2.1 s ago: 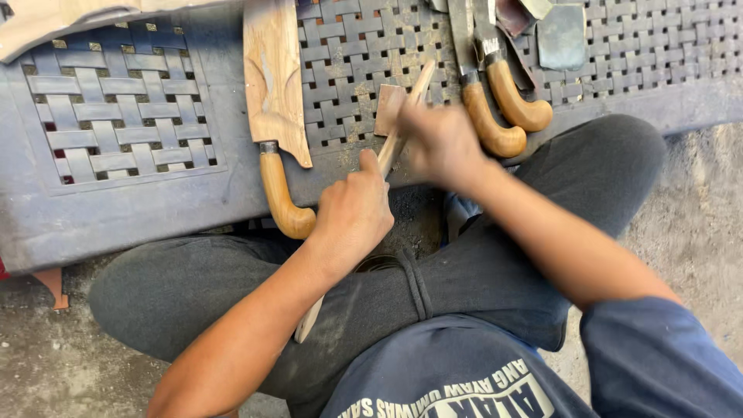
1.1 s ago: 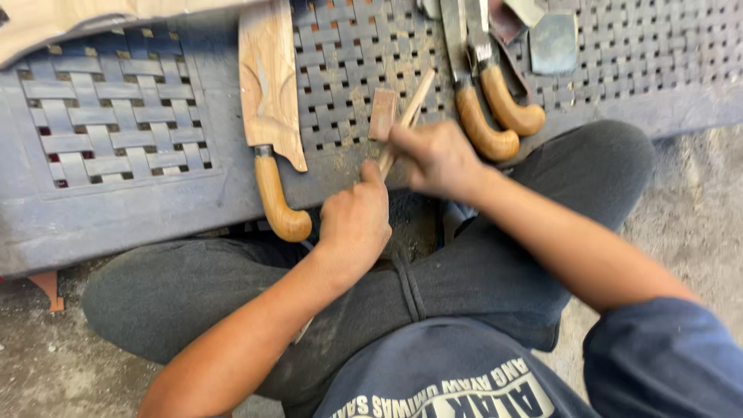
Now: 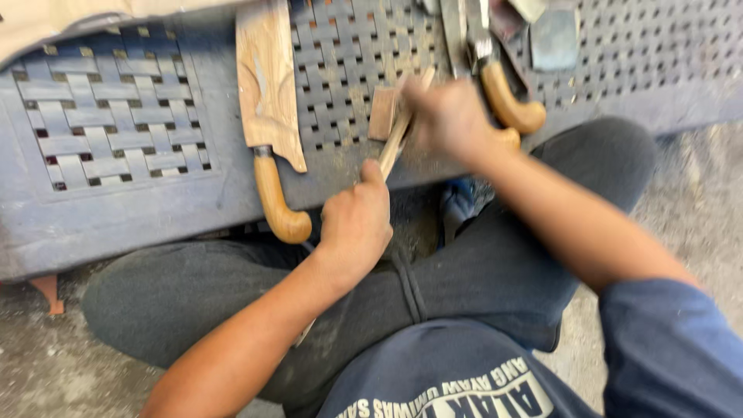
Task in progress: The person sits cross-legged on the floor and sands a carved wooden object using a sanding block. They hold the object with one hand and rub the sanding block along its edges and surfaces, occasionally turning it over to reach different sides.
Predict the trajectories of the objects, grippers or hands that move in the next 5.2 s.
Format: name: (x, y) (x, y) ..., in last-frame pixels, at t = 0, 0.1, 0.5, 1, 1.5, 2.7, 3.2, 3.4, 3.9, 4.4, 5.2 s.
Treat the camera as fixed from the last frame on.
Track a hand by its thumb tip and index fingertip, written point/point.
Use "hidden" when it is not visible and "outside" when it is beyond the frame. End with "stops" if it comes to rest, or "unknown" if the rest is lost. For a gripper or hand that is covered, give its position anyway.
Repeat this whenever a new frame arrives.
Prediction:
carved wooden knife sheath: (382, 172) (377, 176) (380, 178) (379, 171) (378, 176) (379, 174) (351, 206) (349, 206) (338, 215) (328, 206) (338, 194)
small folded piece of sandpaper: (407, 87) (387, 143) (414, 75) (375, 132) (412, 59) (413, 72) (376, 123) (389, 88) (393, 90) (390, 94) (389, 53)
left hand: (372, 211)/(366, 176) (370, 213)/(364, 180) (371, 210)/(367, 191) (369, 209)/(363, 179) (368, 210)/(364, 183) (372, 209)/(365, 185) (373, 189)/(351, 169) (367, 192)/(354, 169) (367, 179)/(361, 180) (359, 169)/(357, 170) (384, 180)/(345, 122)
right hand: (419, 107)/(415, 100) (410, 146)/(398, 139) (411, 91)/(421, 98) (407, 122)/(404, 117) (418, 110)/(417, 103) (410, 93)/(408, 97) (388, 126)/(385, 118) (400, 114)/(395, 107) (383, 106)/(394, 110) (389, 90)/(402, 93) (389, 59)/(400, 62)

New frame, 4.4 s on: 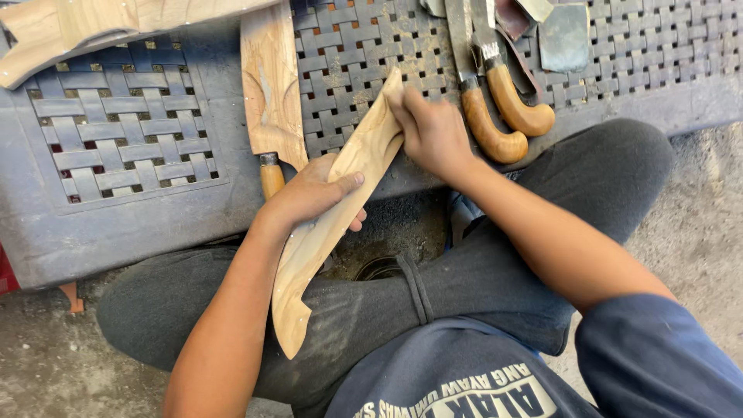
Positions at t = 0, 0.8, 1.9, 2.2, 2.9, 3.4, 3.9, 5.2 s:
carved wooden knife sheath: (332, 211) (343, 198) (352, 209) (354, 210) (357, 210) (359, 215) stops
small folded piece of sandpaper: (397, 100) (397, 58) (406, 86) (393, 72) (414, 110) (399, 83) (394, 80) (469, 55)
left hand: (364, 175)/(362, 175) (388, 186)/(351, 127) (381, 177)/(365, 103) (388, 180)/(369, 106) (386, 179)/(368, 108) (386, 179)/(373, 107) (387, 183)/(374, 115) (392, 196)/(381, 127)
right hand: (396, 96)/(409, 99) (397, 64)/(408, 68) (404, 102)/(416, 102) (395, 80)/(408, 84) (415, 116)/(420, 113) (407, 98)/(413, 100) (397, 83)/(405, 85) (453, 61)/(466, 75)

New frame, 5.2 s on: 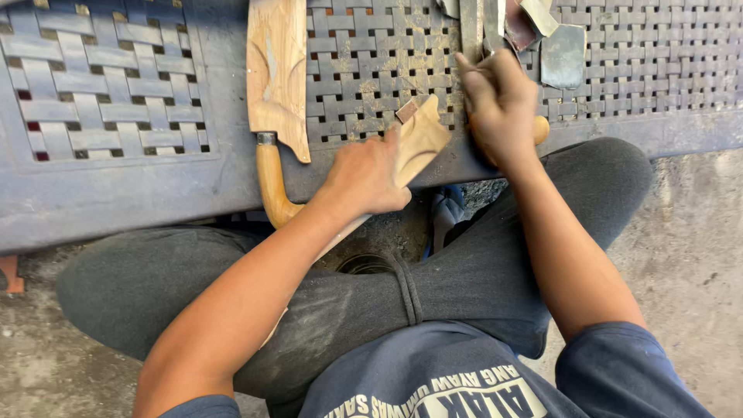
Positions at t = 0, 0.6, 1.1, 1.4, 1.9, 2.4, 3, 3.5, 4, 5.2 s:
carved wooden knife sheath: (358, 215) (330, 207) (331, 202) (333, 201) (344, 200) (340, 204) (341, 202) (342, 202) (342, 185) (336, 183)
small folded piece of sandpaper: (478, 65) (410, 82) (424, 63) (423, 68) (411, 106) (408, 95) (410, 100) (396, 118) (387, 107) (364, 128)
left hand: (391, 196)/(383, 128) (388, 154)/(387, 133) (392, 162)/(389, 113) (394, 159)/(389, 118) (379, 172)/(359, 99) (370, 172)/(357, 100) (371, 172)/(356, 98) (372, 171)/(359, 97) (376, 156)/(347, 87) (359, 178)/(330, 142)
right hand: (462, 69)/(474, 84) (407, 94)/(409, 83) (419, 75)/(425, 86) (413, 81)/(420, 88) (411, 120)/(422, 123) (410, 110)/(413, 113) (405, 105)/(412, 108) (396, 114)/(399, 108) (391, 121)/(399, 121) (366, 129)/(373, 128)

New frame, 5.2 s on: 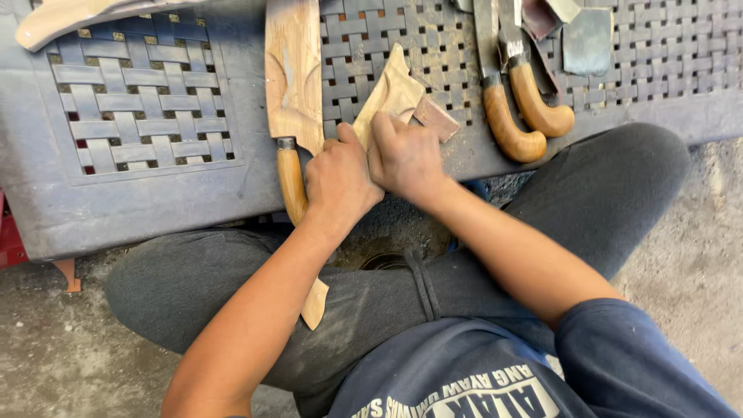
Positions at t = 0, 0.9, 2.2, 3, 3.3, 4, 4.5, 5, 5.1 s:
small folded piece of sandpaper: (377, 123) (394, 81) (397, 106) (423, 71) (413, 92) (393, 138) (396, 135) (405, 104) (403, 132)
right hand: (379, 124)/(386, 123) (386, 96)/(396, 97) (396, 109)/(404, 111) (409, 91)/(419, 98) (409, 100)/(415, 101) (422, 139)/(399, 127) (421, 146)/(409, 137) (415, 139)/(410, 136) (417, 139)/(409, 134)

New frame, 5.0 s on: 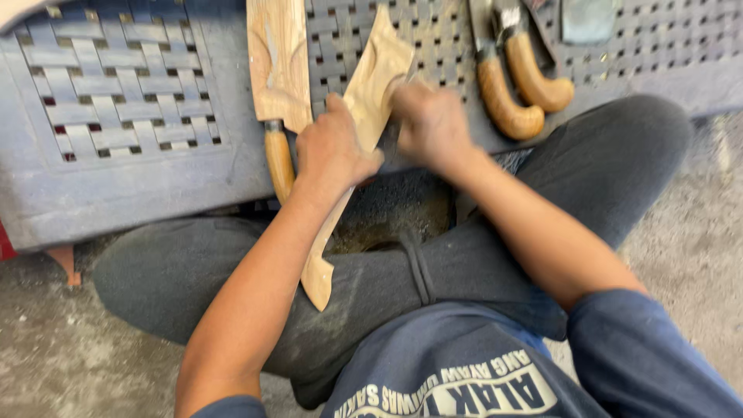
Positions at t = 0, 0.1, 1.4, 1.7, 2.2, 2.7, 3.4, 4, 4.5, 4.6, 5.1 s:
carved wooden knife sheath: (348, 157) (350, 162) (360, 173) (363, 176) (367, 177) (353, 167) (360, 165) (360, 171) (364, 166) stops
small folded piece of sandpaper: (397, 87) (395, 115) (384, 40) (388, 41) (399, 55) outside (403, 54) (373, 122) (383, 95) (372, 125) (421, 15)
left hand: (375, 157)/(335, 116) (376, 159)/(332, 114) (381, 173)/(353, 136) (386, 176)/(359, 141) (391, 173)/(365, 137) (383, 164)/(344, 127) (364, 183)/(368, 148) (367, 186)/(365, 166) (364, 177)/(365, 150) (363, 183)/(357, 168) (368, 180)/(363, 158)
right hand: (407, 123)/(402, 120) (410, 123)/(401, 118) (379, 65)/(389, 60) (383, 71)/(395, 71) (387, 62)/(404, 72) (479, 21)/(485, 30) (401, 81)/(403, 77) (386, 128)/(373, 125) (400, 100)/(385, 92) (393, 114)/(379, 109) (419, 31)/(413, 33)

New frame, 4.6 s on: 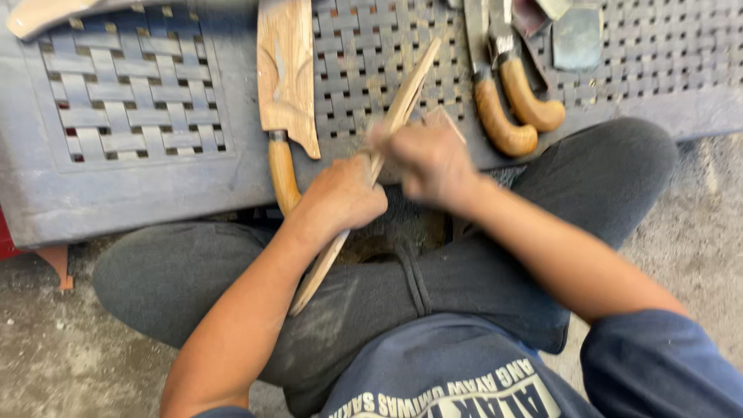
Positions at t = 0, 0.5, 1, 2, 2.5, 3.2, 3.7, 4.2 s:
carved wooden knife sheath: (369, 176) (372, 175) (367, 179) (370, 171) (367, 171) (365, 171) outside (318, 40)
small folded piece of sandpaper: (377, 136) (426, 33) (364, 138) (388, 110) (410, 48) (436, 24) (467, 25) (454, 27)
left hand: (367, 191)/(361, 178) (372, 189)/(368, 168) (371, 194)/(372, 171) (369, 184)/(361, 174) (368, 184)/(360, 173) (367, 188)/(359, 176) outside (361, 54)/(336, 13)
right hand: (398, 125)/(384, 120) (424, 48)/(418, 50) (385, 117)/(377, 112) (402, 96)/(397, 91) (415, 88)/(406, 87) (432, 32)/(445, 41) (476, 41)/(467, 38) (449, 38)/(444, 30)

